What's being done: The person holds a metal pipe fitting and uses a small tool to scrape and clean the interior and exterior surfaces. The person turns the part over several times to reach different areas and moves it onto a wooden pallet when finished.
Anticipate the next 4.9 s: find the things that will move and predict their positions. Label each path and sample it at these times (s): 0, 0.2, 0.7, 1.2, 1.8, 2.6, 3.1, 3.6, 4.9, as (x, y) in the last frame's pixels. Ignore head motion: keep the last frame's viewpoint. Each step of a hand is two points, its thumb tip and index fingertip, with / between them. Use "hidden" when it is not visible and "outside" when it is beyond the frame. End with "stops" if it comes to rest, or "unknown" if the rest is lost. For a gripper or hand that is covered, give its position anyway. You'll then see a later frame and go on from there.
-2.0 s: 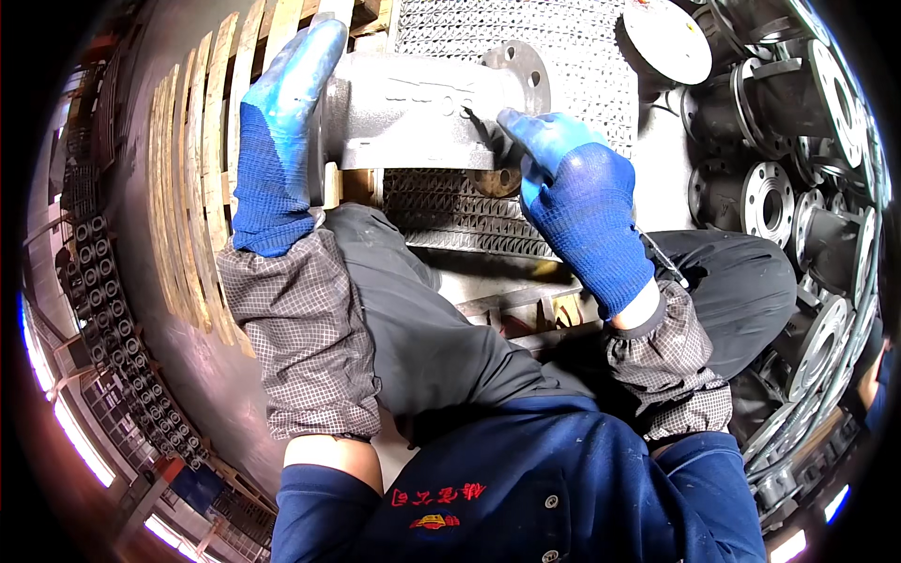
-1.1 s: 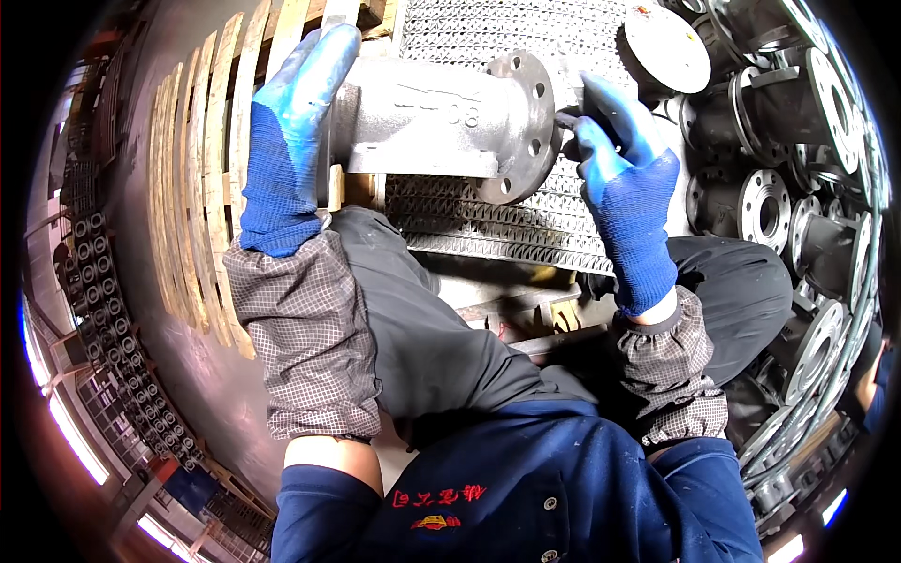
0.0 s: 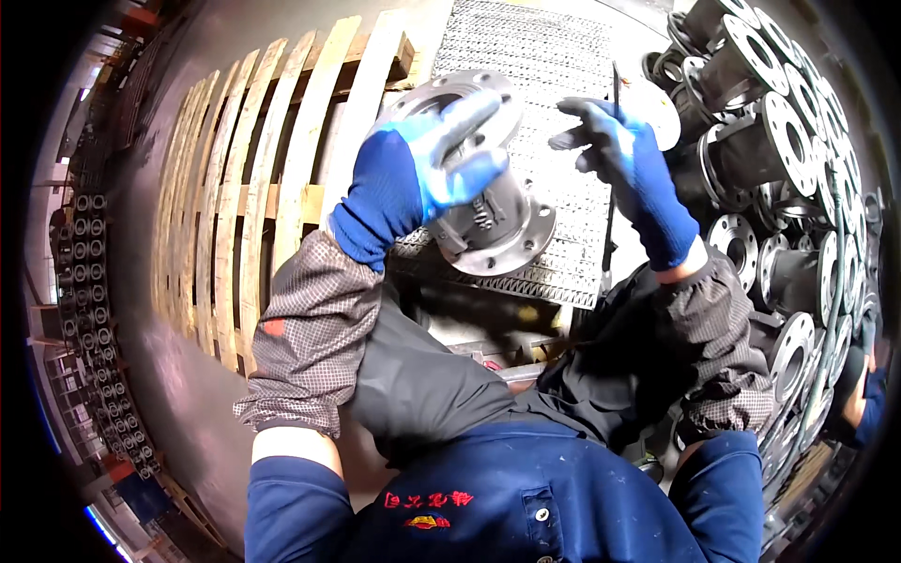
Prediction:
grey flanged metal pipe fitting: (472, 183) (474, 193) (444, 205) (421, 231) (482, 216) (515, 205) (508, 204) (478, 217) (486, 204)
thin metal scraper tool: (615, 148) (585, 183) (544, 171) (532, 192) (645, 201) (633, 219) (610, 216) (560, 287) (593, 197)
left hand: (497, 154)/(490, 105) (518, 266)/(530, 200) (348, 167)/(391, 158) (346, 192)/(370, 170) (497, 150)/(481, 166) (404, 160)/(429, 154) (421, 147)/(429, 137) (401, 183)/(421, 146) (395, 164)/(418, 158)
right hand: (591, 110)/(568, 112) (565, 125)/(549, 142) (517, 125)/(509, 151) (509, 153)/(496, 162) (631, 146)/(606, 143) (610, 203)/(603, 187) (577, 198)/(581, 175) (544, 236)/(550, 206) (573, 175)/(575, 145)

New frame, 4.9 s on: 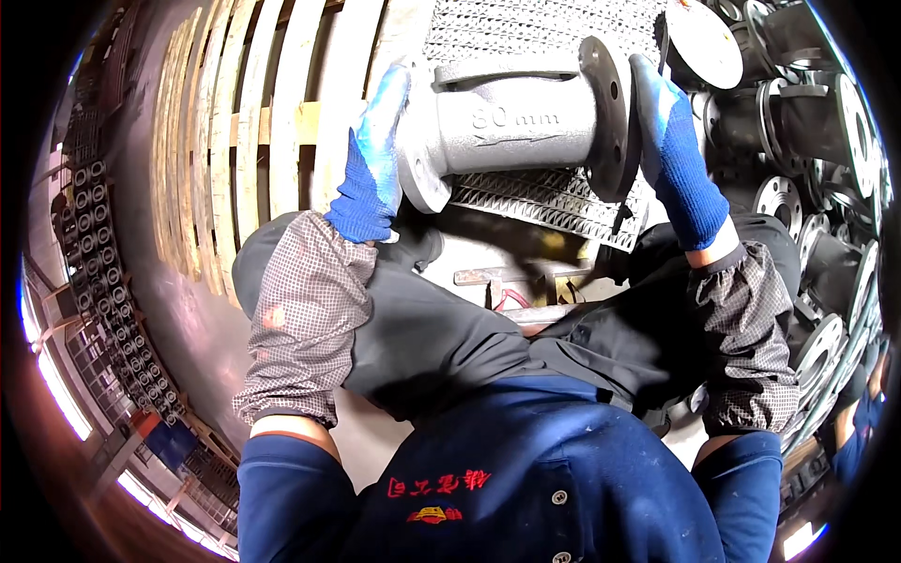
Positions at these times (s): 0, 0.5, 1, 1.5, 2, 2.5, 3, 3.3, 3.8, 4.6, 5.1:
grey flanged metal pipe fitting: (515, 121) (517, 121) (527, 127) (536, 129) (533, 115) (536, 124) (502, 142) (518, 130) (516, 98) (519, 122) (508, 95)
thin metal scraper tool: (646, 127) (652, 128) (665, 129) (678, 114) (671, 97) (665, 152) (615, 183) (594, 204) (590, 199) (638, 157) (664, 138)
left hand: (397, 72)/(428, 64) (394, 75)/(419, 69) (410, 96)/(423, 82) (423, 102)/(450, 89) (410, 84)/(440, 75) (406, 95)/(433, 80) (394, 137)/(390, 87) (440, 134)/(445, 67) (464, 85)/(480, 19) (471, 100)/(464, 14) (452, 50)/outside
right hand: (625, 97)/(628, 62) (645, 82)/(630, 64) (653, 81)/(644, 63) (674, 59)/(650, 53) (657, 42)/(643, 39) (648, 124)/(662, 94) (631, 126)/(599, 117) (593, 130)/(584, 106) (594, 139)/(587, 128) (646, 97)/(636, 85) (688, 71)/(650, 66)

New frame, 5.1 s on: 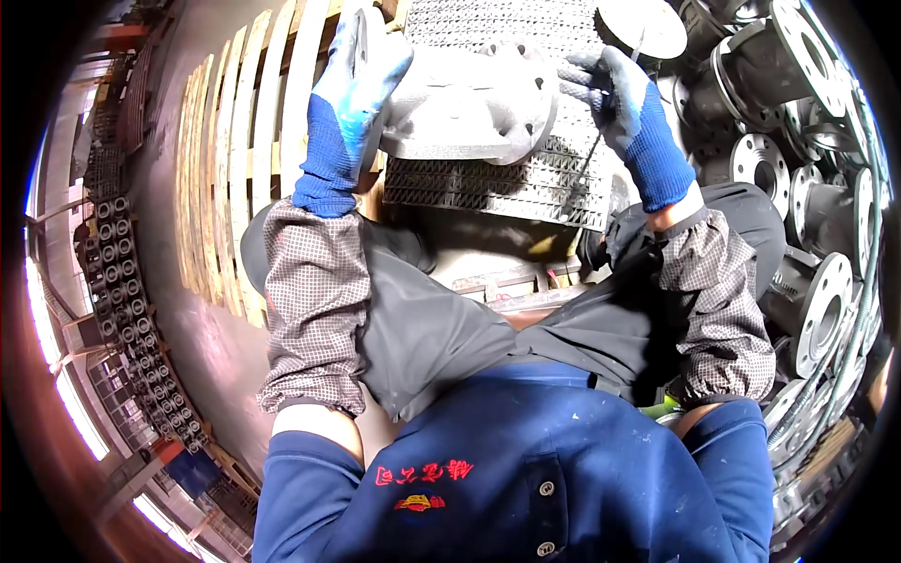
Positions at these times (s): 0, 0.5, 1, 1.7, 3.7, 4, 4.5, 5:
grey flanged metal pipe fitting: (450, 99) (408, 105) (483, 107) (520, 162) (411, 61) (419, 88) (217, 151) (205, 128)
thin metal scraper tool: (608, 113) (554, 106) (618, 107) (670, 151) (599, 46) (590, 52) (330, 27) (256, 62)
left hand: (399, 71)/(379, 24) (379, 95)/(382, 52) (424, 50)/(416, 47) (441, 101)/(454, 99) (393, 1)/outside (412, 56)/(424, 71) (238, 114)/(256, 113) (202, 150)/(211, 145)
right hand: (612, 45)/(581, 51) (511, 57)/(489, 54) (584, 81)/(579, 62) (629, 102)/(622, 109) (556, 24)/(539, 29) (562, 27)/(546, 34) (309, 32)/(310, 37) (226, 69)/(228, 69)

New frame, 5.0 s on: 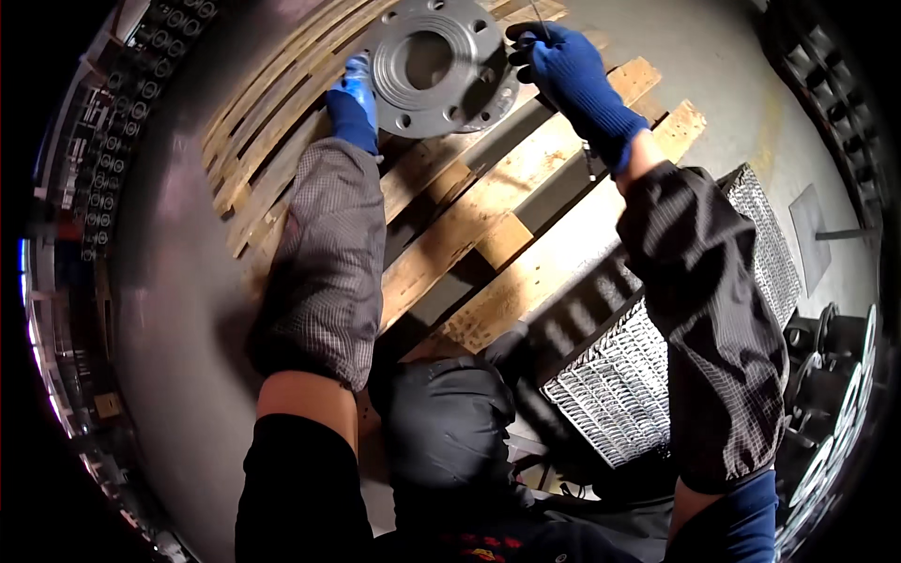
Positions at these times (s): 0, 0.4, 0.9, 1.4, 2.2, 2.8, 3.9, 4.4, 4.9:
grey flanged metal pipe fitting: (442, 73) (428, 45) (439, 68) stops
grey flanged metal pipe fitting: outside outside outside outside (692, 543) (696, 540) (684, 400) (664, 418) (685, 455)
thin metal scraper tool: (563, 84) (730, 392) (623, 556) outside (712, 558) (728, 539) (736, 465) (771, 425) (753, 457)
left hand: (354, 55)/(363, 58) (352, 76)/(367, 81) (435, 111)/(447, 127) (783, 475)/(785, 465) (718, 544)/(736, 514) (724, 527)/(724, 522) (735, 349)/(713, 329) (711, 339)/(694, 340) (740, 441)/(727, 408)
right hand: (533, 41)/(522, 37) (736, 351)/(727, 324) (630, 562)/(616, 521) unknown

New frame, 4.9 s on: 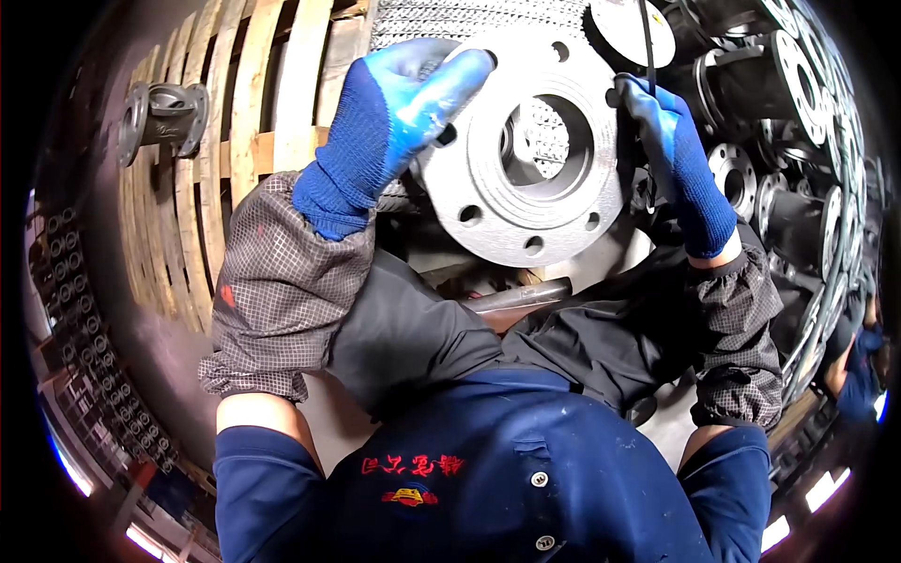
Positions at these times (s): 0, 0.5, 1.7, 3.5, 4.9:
grey flanged metal pipe fitting: (518, 152) (541, 162) (451, 120) (455, 101) (454, 148)
thin metal scraper tool: (652, 91) (687, 108) (652, 115) (598, 101) (578, 181)
left hand: (484, 68)/(470, 64) (523, 84)/(502, 72) (364, 112)/(325, 66) (366, 70)/(379, 21) (367, 119)/(385, 92)
right hand: (623, 85)/(602, 94) (657, 115)/(634, 94) (638, 77)/(599, 84) (569, 88)/(561, 99) (547, 203)/(539, 181)

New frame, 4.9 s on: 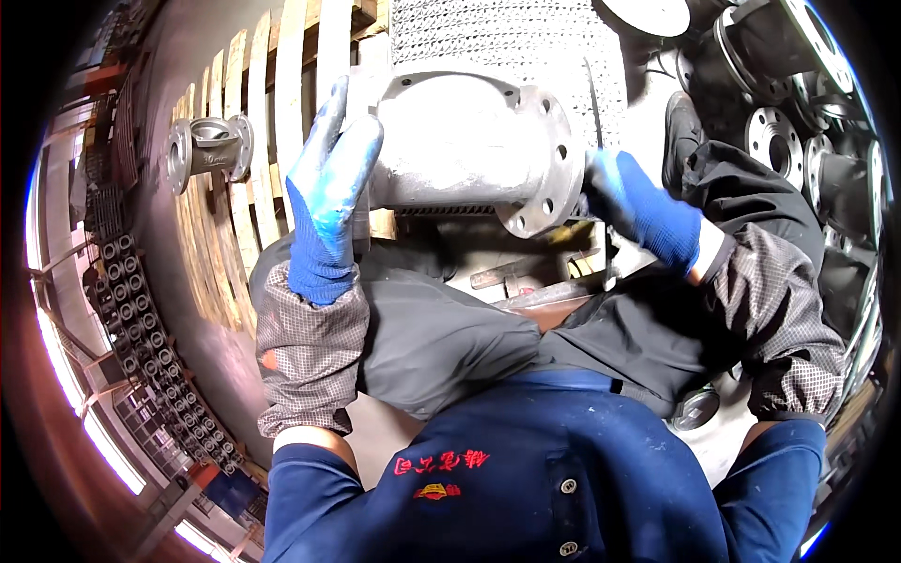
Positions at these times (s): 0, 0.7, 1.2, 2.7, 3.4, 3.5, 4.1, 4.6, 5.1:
grey flanged metal pipe fitting: (465, 148) (467, 163) (466, 157) (468, 159) (458, 155) (453, 152) (453, 149) (456, 154) (484, 105)
thin metal scraper tool: (601, 162) (569, 212) (559, 211) (550, 203) (619, 181) (632, 181) (670, 128) (663, 175) (610, 156)
left hand: (373, 135)/(379, 108) (422, 169)/(346, 118) (415, 169)/(347, 120) (407, 167)/(346, 123) (383, 174)/(331, 119) (358, 159)/(326, 113) (365, 171)/(343, 111) (366, 160)/(359, 124) (408, 104)/(382, 36)
right hand: (573, 189)/(562, 168) (589, 251)/(573, 199) (583, 245)/(565, 198) (587, 249)/(561, 190) (639, 201)/(596, 152) (638, 187)/(586, 146) (614, 129)/(575, 113) (646, 160)/(640, 124) (609, 101)/(591, 106)

